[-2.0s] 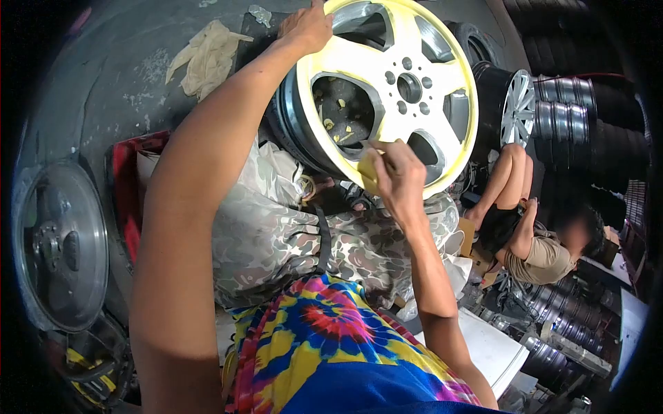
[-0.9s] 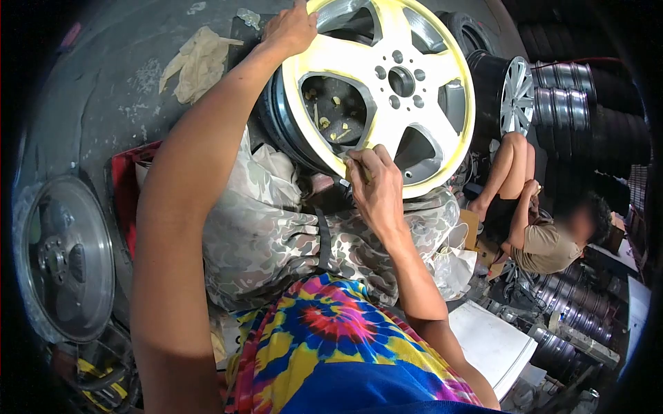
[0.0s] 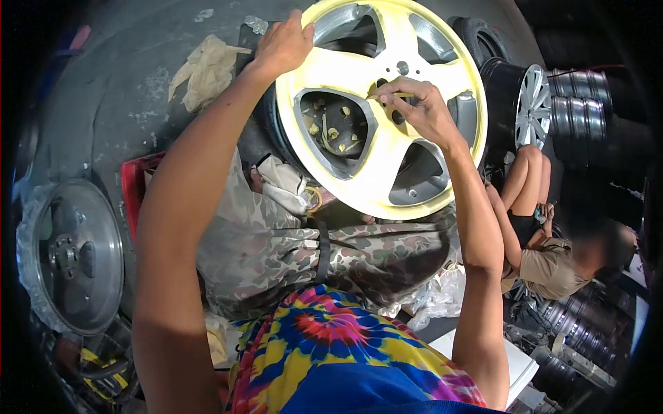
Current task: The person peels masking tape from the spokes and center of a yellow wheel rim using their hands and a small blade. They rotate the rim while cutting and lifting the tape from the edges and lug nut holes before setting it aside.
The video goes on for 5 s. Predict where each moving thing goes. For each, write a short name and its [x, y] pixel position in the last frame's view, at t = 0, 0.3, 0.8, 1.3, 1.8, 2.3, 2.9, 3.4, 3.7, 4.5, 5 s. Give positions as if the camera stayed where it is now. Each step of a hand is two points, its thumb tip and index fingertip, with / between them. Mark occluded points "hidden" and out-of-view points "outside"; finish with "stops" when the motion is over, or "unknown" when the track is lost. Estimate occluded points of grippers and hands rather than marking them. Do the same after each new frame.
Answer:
small yellow-handled blade: [383, 97] [381, 99] [386, 106] [391, 101] [382, 103] [388, 107] [388, 114] [379, 124] [390, 135] [387, 151] [404, 158]
left hand: [312, 24]/[295, 23] [311, 25]/[292, 23] [308, 25]/[291, 22] [310, 25]/[290, 20] [310, 25]/[291, 19] [307, 24]/[288, 23] [306, 24]/[288, 20] [307, 24]/[290, 18] [306, 23]/[288, 16] [369, 107]/[366, 101] [365, 135]/[372, 126]
right hand: [384, 98]/[377, 93] [379, 101]/[374, 92] [390, 110]/[383, 97] [394, 105]/[388, 93] [384, 102]/[377, 94] [393, 111]/[386, 101] [389, 119]/[383, 108] [381, 130]/[376, 120] [389, 141]/[386, 134] [388, 156]/[390, 144] [406, 164]/[408, 152]

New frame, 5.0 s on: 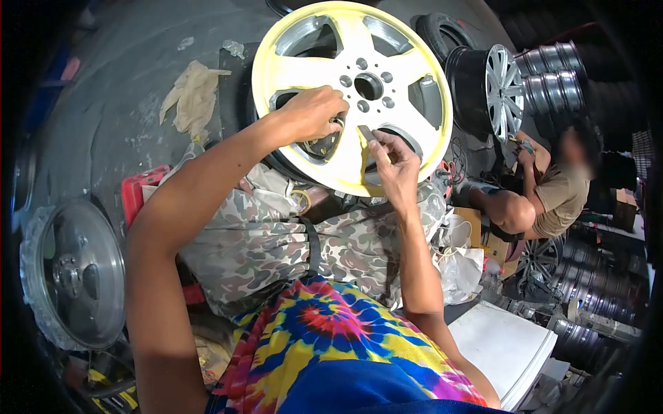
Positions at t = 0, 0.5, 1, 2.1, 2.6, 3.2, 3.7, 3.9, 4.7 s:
small yellow-handled blade: [372, 141] [359, 142] [357, 146] [347, 158] [339, 159] [337, 159] [426, 160] [421, 161] [431, 105]
strip of yellow masking tape: [340, 122] [337, 128] [333, 133] [329, 136] [325, 137] [317, 135] [323, 126] [330, 123] hidden
left hand: [333, 126]/[339, 117] [327, 119]/[325, 117] [326, 115]/[325, 110] [323, 111]/[320, 109] [319, 111]/[318, 108] [309, 109]/[306, 105] [320, 113]/[313, 109] [323, 110]/[319, 108] [261, 65]/[241, 76]
right hand: [374, 145]/[375, 135] [358, 149]/[361, 135] [351, 153]/[351, 139] [343, 165]/[344, 150] [339, 166]/[340, 152] [337, 164]/[339, 150] [426, 163]/[423, 161] [424, 166]/[420, 165] [431, 106]/[430, 113]

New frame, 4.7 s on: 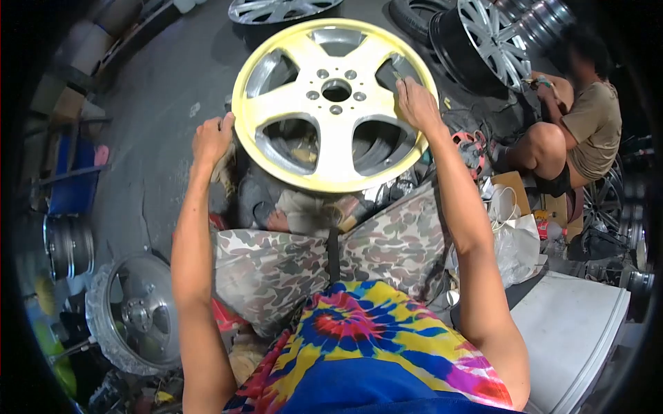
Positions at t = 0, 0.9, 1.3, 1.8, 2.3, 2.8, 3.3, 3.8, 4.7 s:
yellow masked five-spoke wheel rim: [336, 101] [325, 115] [335, 114] [334, 114] [333, 113] stops
small yellow-handled blade: [400, 81] [382, 129] [307, 62] [243, 83] [242, 85] [244, 85] [246, 74] stops
left hand: [234, 116]/[226, 130] [241, 78]/[238, 92] [230, 78]/[239, 98] [229, 79]/[240, 100] [229, 79]/[240, 100] [230, 79]/[240, 100] [231, 79]/[241, 98] [231, 79]/[239, 98] [225, 85]/[229, 83]
right hand: [399, 82]/[405, 88] [382, 130]/[384, 140] [307, 67]/[306, 60] [247, 84]/[242, 82] [253, 85]/[242, 85] [257, 83]/[243, 84] [248, 78]/[244, 76] [248, 74]/[244, 74] [246, 72]/[242, 70]

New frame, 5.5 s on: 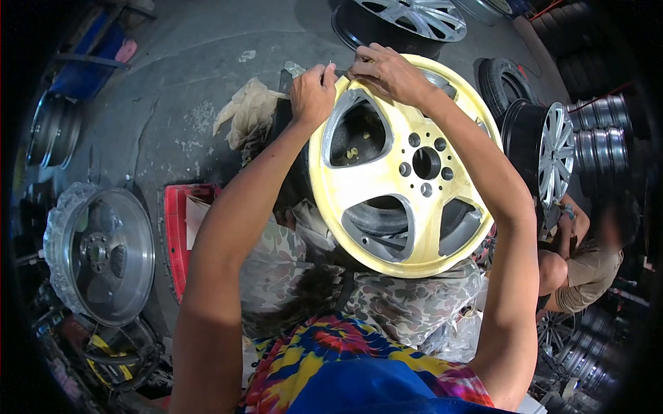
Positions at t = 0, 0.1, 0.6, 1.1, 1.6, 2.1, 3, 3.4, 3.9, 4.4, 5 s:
small yellow-handled blade: [352, 75] [352, 75] [357, 83] [360, 79] [393, 84] [373, 78] [361, 80] [359, 85] [366, 75] [369, 108] [366, 98]
left hand: [334, 65]/[328, 78] [334, 66]/[328, 78] [331, 66]/[326, 72] [336, 71]/[325, 83] [350, 86]/[343, 80] [348, 93]/[346, 75] [351, 93]/[346, 78] [349, 95]/[345, 75] [352, 97]/[342, 79] [337, 76]/[339, 79] [341, 73]/[339, 80]
right hand: [359, 82]/[353, 73] [358, 81]/[354, 72] [362, 81]/[357, 76] [363, 78]/[360, 73] [391, 86]/[392, 78] [376, 78]/[370, 71] [363, 79]/[360, 75] [365, 80]/[360, 76] [370, 77]/[368, 76] [373, 107]/[378, 105] [366, 105]/[369, 87]

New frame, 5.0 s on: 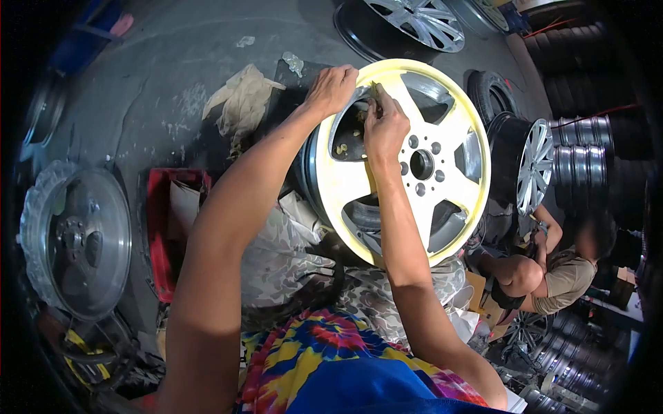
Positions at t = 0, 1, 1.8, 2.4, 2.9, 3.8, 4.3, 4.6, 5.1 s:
small yellow-handled blade: [374, 97] [371, 93] [364, 103] [364, 101] [364, 101] [391, 84] [379, 78] stops
left hand: [354, 70]/[348, 76] [352, 69]/[347, 75] [349, 73]/[349, 76] [347, 76]/[348, 77] [350, 72]/[347, 76] [361, 86]/[356, 77] [362, 92]/[356, 73] [362, 91]/[354, 72] [359, 105]/[361, 68]
right hand: [374, 104]/[378, 87] [374, 103]/[375, 86] [366, 109]/[368, 94] [365, 108]/[368, 97] [366, 109]/[366, 96] [392, 84]/[393, 78] [379, 80]/[377, 74] stops

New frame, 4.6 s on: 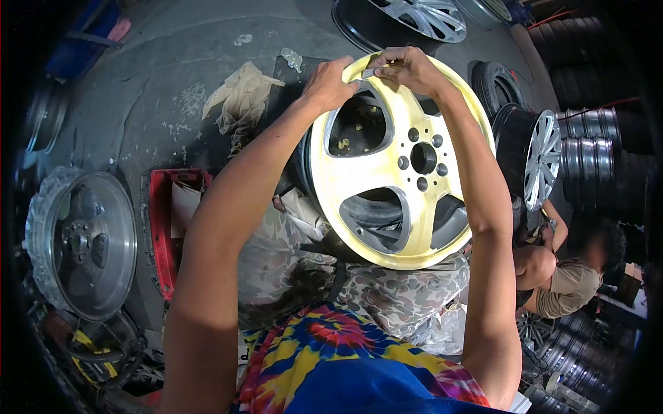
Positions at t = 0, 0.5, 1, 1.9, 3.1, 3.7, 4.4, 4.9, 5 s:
small yellow-handled blade: [376, 71] [379, 73] [384, 76] [387, 94] [395, 101] [403, 112] [410, 127] [406, 133] [397, 135]
strip of yellow masking tape: hidden hidden [369, 89] [372, 92] [380, 100] [383, 107] stops
left hand: [358, 84]/[350, 65] [356, 98]/[356, 60] [366, 90]/[355, 84] [364, 93]/[359, 82] [369, 94]/[363, 86] [369, 97]/[354, 91] stops
right hand: [376, 73]/[372, 68] [379, 75]/[374, 71] [388, 77]/[382, 73] [393, 98]/[386, 87] [397, 104]/[389, 94] [404, 116]/[396, 104] [410, 131]/[404, 119] [408, 142]/[405, 127] [401, 142]/[399, 127]

